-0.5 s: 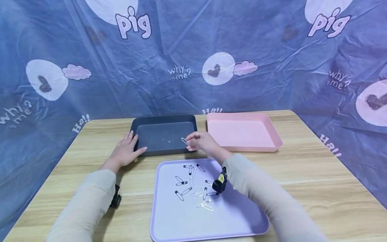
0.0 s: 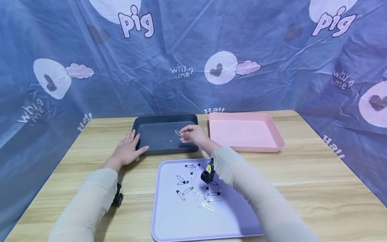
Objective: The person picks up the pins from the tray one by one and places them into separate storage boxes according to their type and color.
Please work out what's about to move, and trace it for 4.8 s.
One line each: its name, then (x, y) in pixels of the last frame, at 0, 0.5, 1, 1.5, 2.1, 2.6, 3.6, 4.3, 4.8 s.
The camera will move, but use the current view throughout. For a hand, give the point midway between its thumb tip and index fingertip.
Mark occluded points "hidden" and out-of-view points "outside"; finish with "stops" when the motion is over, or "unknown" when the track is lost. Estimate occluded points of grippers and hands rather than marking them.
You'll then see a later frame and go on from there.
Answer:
right hand: (183, 134) (181, 132) (180, 134) (178, 137) (179, 137) (182, 133) (188, 136) (188, 143) (191, 149)

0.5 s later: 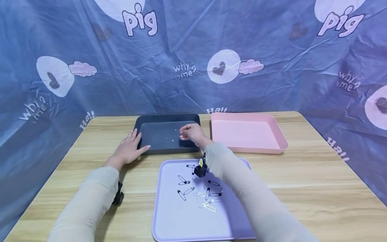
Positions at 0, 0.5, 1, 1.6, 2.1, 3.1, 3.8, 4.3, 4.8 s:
right hand: (183, 132) (182, 133) (180, 137) (181, 137) (184, 132) (190, 136) (190, 142) (193, 149) (196, 156)

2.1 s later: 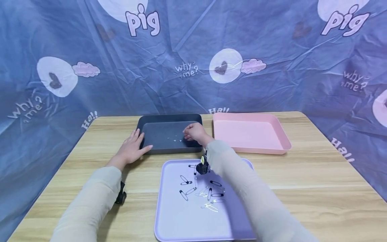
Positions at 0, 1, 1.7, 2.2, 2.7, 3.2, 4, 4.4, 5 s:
right hand: (186, 132) (191, 135) (191, 142) (194, 148) (197, 156) (200, 163) (203, 170) (204, 172) (206, 173)

